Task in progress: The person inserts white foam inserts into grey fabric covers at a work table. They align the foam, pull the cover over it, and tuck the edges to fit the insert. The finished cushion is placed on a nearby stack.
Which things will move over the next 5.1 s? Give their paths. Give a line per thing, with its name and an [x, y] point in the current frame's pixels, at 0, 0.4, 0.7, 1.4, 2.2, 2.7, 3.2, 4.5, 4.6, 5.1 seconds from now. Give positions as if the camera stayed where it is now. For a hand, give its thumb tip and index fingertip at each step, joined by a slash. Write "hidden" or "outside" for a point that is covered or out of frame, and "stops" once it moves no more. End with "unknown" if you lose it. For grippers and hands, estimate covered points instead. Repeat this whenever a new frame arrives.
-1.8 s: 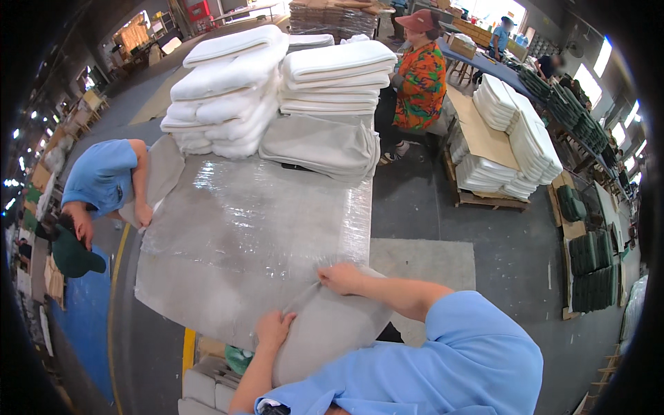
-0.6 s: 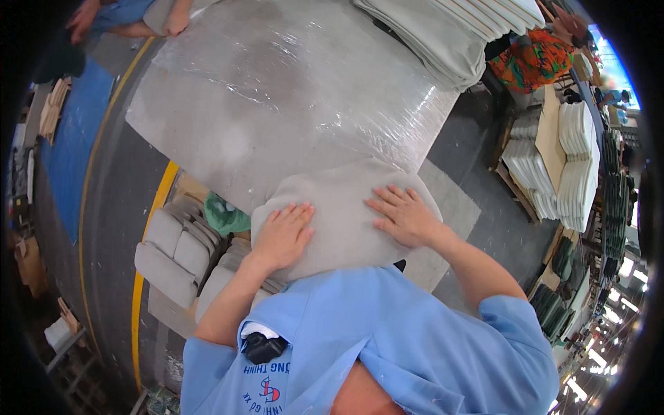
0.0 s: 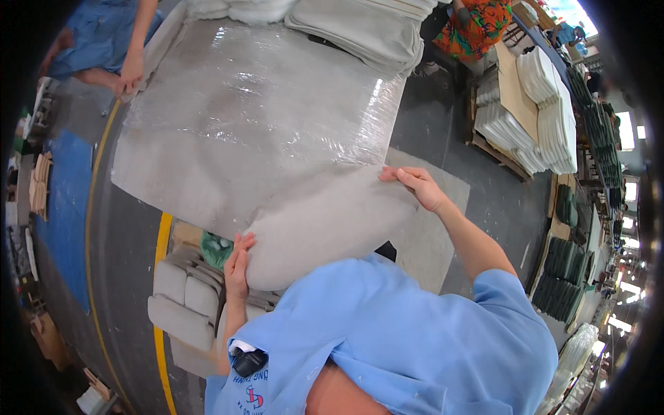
grey covered cushion: [330, 223] [319, 212] [317, 208] [302, 191] [297, 205] [310, 203] [308, 214] [266, 330] [254, 344] [248, 381]
left hand: [240, 249]/[253, 240] [216, 224]/[242, 217] [212, 224]/[241, 214] [198, 223]/[214, 203] [233, 296]/[239, 264] [260, 301]/[254, 281] [266, 313]/[259, 298] [291, 371]/[289, 351] [289, 365]/[288, 345] [281, 390]/[282, 372]
right hand: [396, 168]/[383, 175] [401, 136]/[376, 158] [399, 135]/[375, 156] [399, 118]/[374, 127] [380, 141]/[369, 111] [356, 155]/[338, 127] [367, 137]/[341, 133] [279, 288]/[267, 272] [272, 324]/[259, 308] [316, 331]/[314, 324]

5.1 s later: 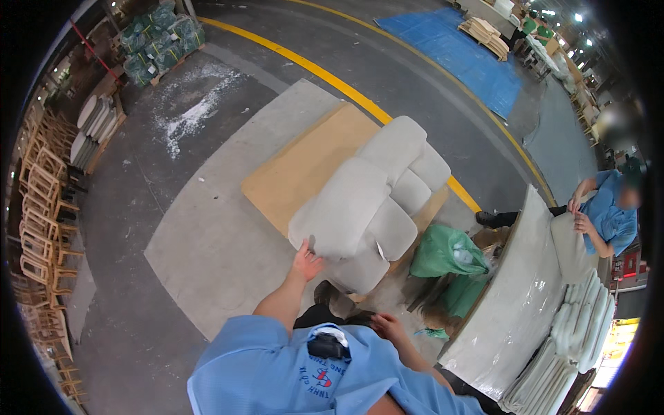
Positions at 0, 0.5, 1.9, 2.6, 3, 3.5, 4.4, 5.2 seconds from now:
grey covered cushion: [349, 205] [347, 208] [366, 223] stops
white foam insert: [554, 403] [554, 403] [554, 403] [554, 403] [554, 403] [554, 402] [543, 405] [480, 355]
left hand: [308, 232]/[318, 241] [321, 231]/[315, 230] [386, 300]/[376, 298] [440, 379]/[436, 372] [491, 360]/[489, 353] [490, 377]/[487, 370] [517, 377]/[514, 372] [470, 329]/[459, 331]
right hand: [373, 314]/[373, 311] [407, 358]/[407, 358] [399, 378]/[389, 375] [438, 414]/[433, 411] outside outside outside [490, 391]/[487, 385]

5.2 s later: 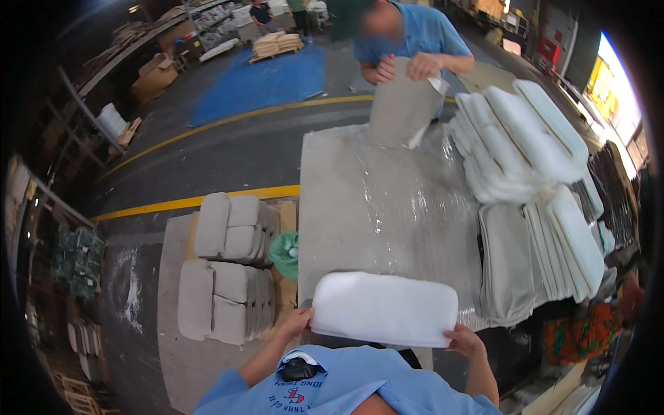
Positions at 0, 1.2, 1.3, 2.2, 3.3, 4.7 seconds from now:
white foam insert: [384, 308] [412, 310] [409, 306] [407, 313] [404, 319] [334, 315]
grey fabric cover: [506, 259] [506, 259] [506, 259] [504, 256] [519, 256] [423, 271]
left hand: [314, 304]/[318, 311] [354, 295]/[347, 279] [391, 312]/[392, 286] [393, 331]/[395, 308] [386, 332]/[395, 316] [415, 279]/[419, 262]
right hand: [444, 329]/[442, 322] [478, 297]/[464, 300] [475, 295]/[461, 298] [528, 293]/[532, 300] [522, 283]/[526, 279] [468, 265]/[467, 261]

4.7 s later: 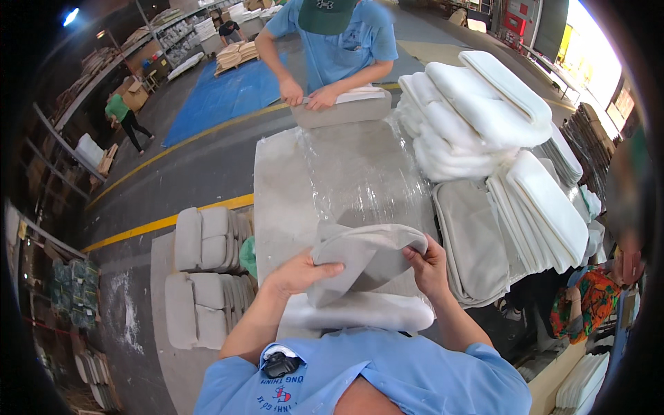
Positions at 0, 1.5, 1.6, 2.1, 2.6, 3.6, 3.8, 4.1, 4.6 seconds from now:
white foam insert: [358, 312] [358, 312] [358, 312] [358, 312] [358, 312] hidden hidden hidden [421, 303]
grey fabric cover: [363, 259] [365, 296] [378, 301] [334, 302] [339, 293] [304, 303] [314, 302] [314, 297] [341, 312]
left hand: [340, 268]/[348, 251] [298, 291]/[323, 282] [313, 283]/[335, 274] [293, 302]/[310, 282] [290, 293]/[301, 287] [267, 316]/[276, 312] [276, 309]/[284, 307] [290, 305]/[277, 295] [290, 318]/[291, 300]
right hand: [403, 249]/[403, 246] [443, 272]/[431, 269] [361, 217]/[356, 229] [313, 260]/[309, 271] [319, 269]/[313, 276] [274, 296]/[267, 298] [275, 292]/[269, 293] [278, 282]/[279, 281] [406, 334]/[394, 308]

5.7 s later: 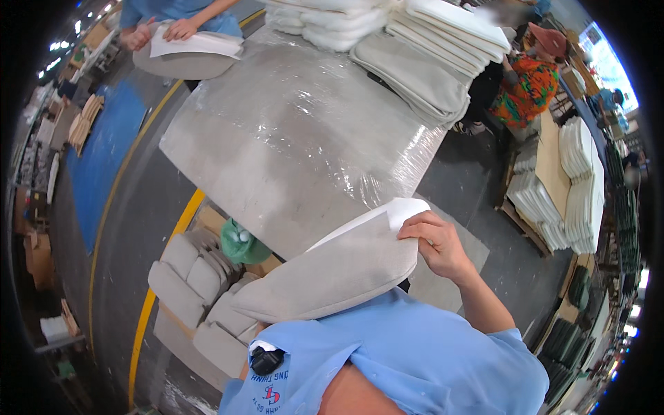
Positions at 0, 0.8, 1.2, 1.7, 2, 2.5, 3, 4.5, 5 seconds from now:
white foam insert: [407, 212] [424, 215] [433, 221] [442, 231] [434, 225] [434, 222] [422, 221] [432, 221] [431, 223]
grey fabric cover: [332, 272] [366, 256] [365, 259] [379, 268] [359, 263] [354, 258] [345, 259] [347, 247] [347, 249]
left hand: [278, 297]/[272, 283] [396, 264]/[413, 230] [374, 239]/[390, 229] [376, 271]/[396, 267] [381, 241]/[395, 237] [375, 220]/[382, 224] [388, 229]/[373, 229] [393, 233]/[385, 232] [396, 233]/[385, 237]
right hand: [421, 239]/[403, 234] [398, 239]/[386, 237] [400, 232]/[363, 231] [400, 253]/[387, 248] [399, 252]/[398, 247] [392, 239]/[400, 238] [381, 262]/[378, 255] [400, 244]/[384, 229] [396, 244]/[376, 232]

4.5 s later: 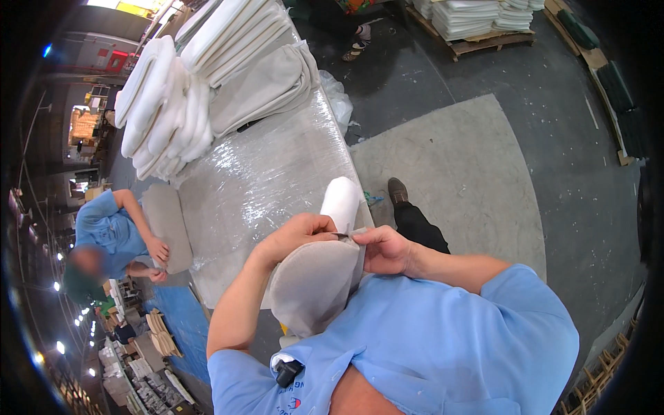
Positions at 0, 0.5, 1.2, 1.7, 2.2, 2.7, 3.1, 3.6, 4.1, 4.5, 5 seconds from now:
white foam insert: [340, 204] [342, 205] [346, 206] [344, 202] [343, 199] [341, 192] [345, 188] hidden hidden hidden hidden
grey fabric cover: [314, 285] [316, 286] [313, 288] [312, 287] [312, 283] [314, 268] [315, 248] [322, 232] [328, 225] [349, 245] [355, 246]
left hand: [335, 239]/[334, 242] [338, 237]/[335, 247] [340, 231]/[341, 244] [342, 235]/[333, 246] [344, 235]/[330, 234] [342, 222]/[331, 214] [347, 202]/[340, 201] [351, 185]/[355, 192] [355, 180]/[363, 189] [373, 197]/[370, 196] [388, 205]/[380, 209]
right hand: [356, 236]/[335, 238] [350, 240]/[336, 243] [355, 234]/[334, 241] [352, 238]/[350, 240] [350, 234]/[355, 235] [348, 216]/[353, 212] [349, 195]/[345, 193] [352, 181]/[351, 189] [354, 182]/[355, 192] [369, 201]/[374, 214] [384, 205]/[384, 214]

